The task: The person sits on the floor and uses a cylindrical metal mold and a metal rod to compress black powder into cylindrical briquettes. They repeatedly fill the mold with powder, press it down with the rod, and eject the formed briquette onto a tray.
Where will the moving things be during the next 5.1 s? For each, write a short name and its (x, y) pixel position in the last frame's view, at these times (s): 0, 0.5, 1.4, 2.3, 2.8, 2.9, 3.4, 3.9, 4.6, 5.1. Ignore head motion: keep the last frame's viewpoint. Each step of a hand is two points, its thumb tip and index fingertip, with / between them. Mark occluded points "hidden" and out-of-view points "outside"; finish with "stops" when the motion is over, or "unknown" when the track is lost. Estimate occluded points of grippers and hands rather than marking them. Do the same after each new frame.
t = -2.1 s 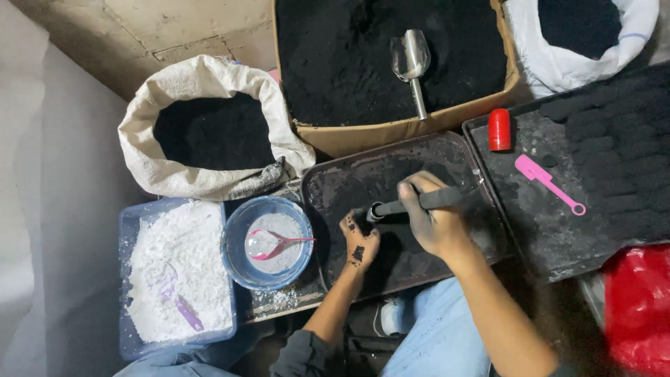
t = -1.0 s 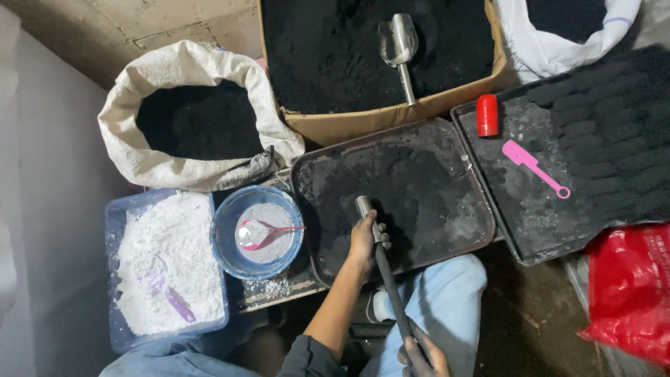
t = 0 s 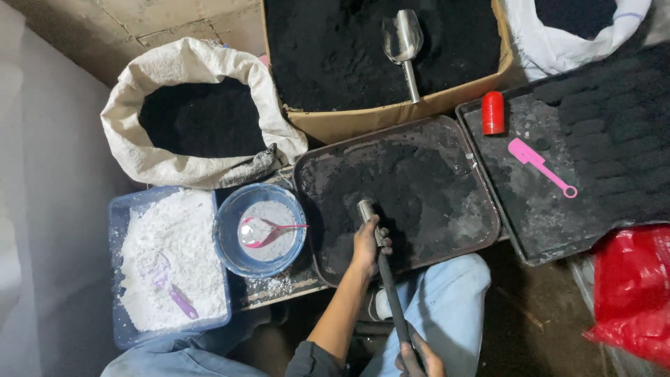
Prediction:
cylindrical metal mold: (371, 222) (368, 224) (381, 236) (336, 203) stops
long dark metal rod: (396, 309) (393, 308) (400, 304) (431, 201) (421, 184) stops
black cylindrical briquette: hidden hidden (365, 204) (365, 206) (365, 206) (365, 206) (366, 201) (518, 190) outside (662, 191)
left hand: (376, 217)/(376, 223) (374, 219)/(375, 223) (386, 232)/(386, 237) (344, 214)/(326, 200) (350, 228)/(340, 207) (351, 232)/(341, 210) stops
right hand: (405, 343)/(404, 325) (401, 342)/(402, 323) (402, 321)/(399, 305) (426, 230)/(435, 226) (403, 217)/(416, 207) (384, 213)/(395, 199) (360, 204)/(374, 197) (504, 181)/(507, 182) (657, 184)/outside (669, 185)/outside

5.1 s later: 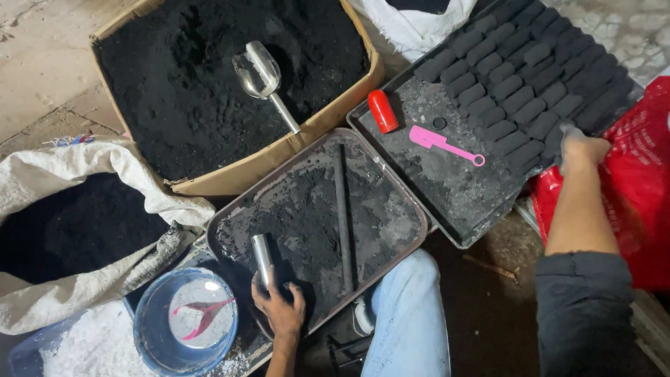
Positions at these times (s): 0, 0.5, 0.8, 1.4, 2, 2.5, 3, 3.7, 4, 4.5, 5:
long dark metal rod: (343, 218) (343, 218) (339, 222) (364, 193) (386, 190) stops
left hand: (291, 285)/(272, 266) (290, 284)/(269, 266) (287, 286)/(266, 269) (285, 287)/(265, 271) (284, 288)/(265, 272) (282, 289)/(265, 272) (281, 289)/(257, 276) (277, 289)/(257, 276) (278, 289)/(257, 276) (276, 289)/(256, 276) (274, 289)/(259, 288)
right hand: (564, 126)/(592, 140) (508, 145)/(512, 137) (338, 237)/(350, 228) (366, 205)/(374, 198) (339, 192)/(343, 170) (278, 216)/(275, 201) (292, 191)/(307, 170) (283, 192)/(284, 182) (273, 206)/(275, 197) (272, 203)/(265, 194) (278, 264)/(270, 257)

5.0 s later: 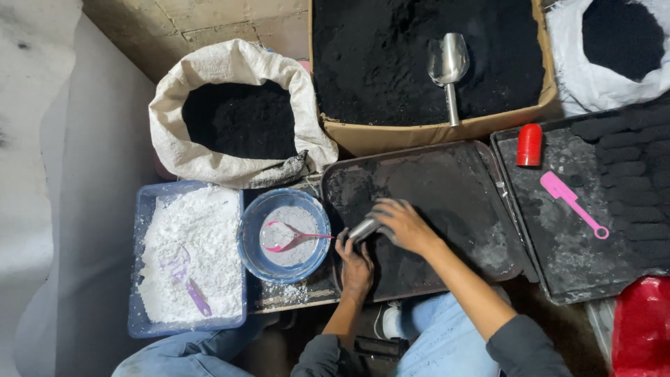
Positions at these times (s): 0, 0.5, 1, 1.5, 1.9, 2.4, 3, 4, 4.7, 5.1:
cylindrical metal mold: (362, 229) (470, 178) stops
left hand: (362, 247)/(355, 239) (365, 241)/(353, 228) (365, 238)/(353, 218) (386, 206)/(384, 194) (377, 229)/(375, 208) (374, 250)/(357, 232) (372, 251)/(360, 231) stops
right hand: (381, 227)/(377, 218) (377, 191)/(381, 172) (379, 225)/(377, 208) (405, 239)/(424, 215) (383, 216)/(388, 198) (330, 207)/(326, 193) (345, 198)/(339, 180) (334, 199)/(334, 175) (372, 231)/(367, 222) (375, 235)/(371, 219)

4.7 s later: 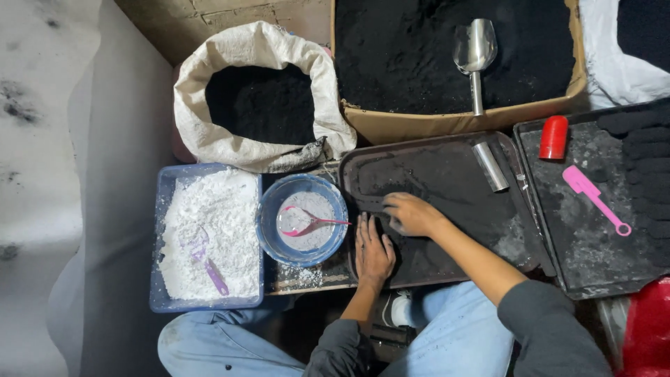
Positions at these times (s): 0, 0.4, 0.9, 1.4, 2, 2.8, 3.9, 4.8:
left hand: (383, 236)/(373, 216) (384, 237)/(373, 217) (385, 239)/(376, 218) (383, 236)/(376, 219) (382, 239)/(377, 226) (402, 251)/(380, 225) (395, 228)/(391, 203) (389, 236)/(381, 215)
right hand: (388, 218)/(384, 208) (393, 221)/(389, 205) (393, 230)/(389, 218) (362, 194)/(357, 182) (393, 214)/(392, 205) (420, 228)/(421, 214) (407, 247)/(416, 210) (397, 226)/(385, 212)

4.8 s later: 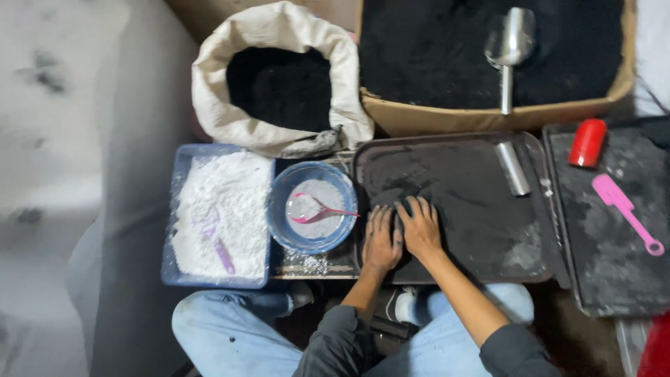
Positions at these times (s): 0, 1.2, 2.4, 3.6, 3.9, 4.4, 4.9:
left hand: (398, 231)/(391, 209) (388, 234)/(383, 213) (391, 234)/(379, 215) (391, 233)/(382, 215) (390, 233)/(382, 215) (390, 233)/(383, 215) (385, 227)/(385, 214)
right hand: (407, 222)/(396, 207) (399, 228)/(396, 219) (395, 229)/(389, 210) (388, 236)/(389, 217) (417, 203)/(414, 189) (429, 246)/(432, 218) (440, 277)/(440, 232)

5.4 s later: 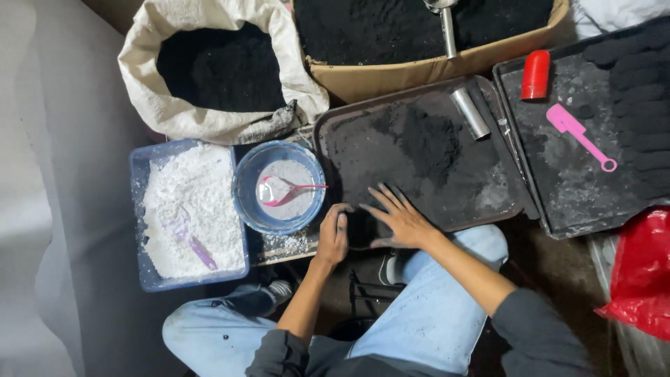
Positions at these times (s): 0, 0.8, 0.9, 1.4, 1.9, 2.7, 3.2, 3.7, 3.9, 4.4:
left hand: (340, 213)/(353, 208) (336, 220)/(346, 213) (336, 221)/(346, 214) (357, 210)/(355, 203) (346, 214)/(342, 202) (347, 214)/(340, 203) (347, 214)/(341, 202) (347, 216)/(341, 203) (348, 215)/(341, 203) (370, 210)/(359, 197)
right hand: (370, 248)/(363, 207) (366, 209)/(352, 189) (371, 186)/(367, 175) (372, 196)/(376, 172) (373, 198)/(373, 178) (378, 199)/(378, 177) (374, 202)/(379, 180) (362, 194)/(367, 171) (374, 193)/(374, 178) (409, 175)/(411, 170)

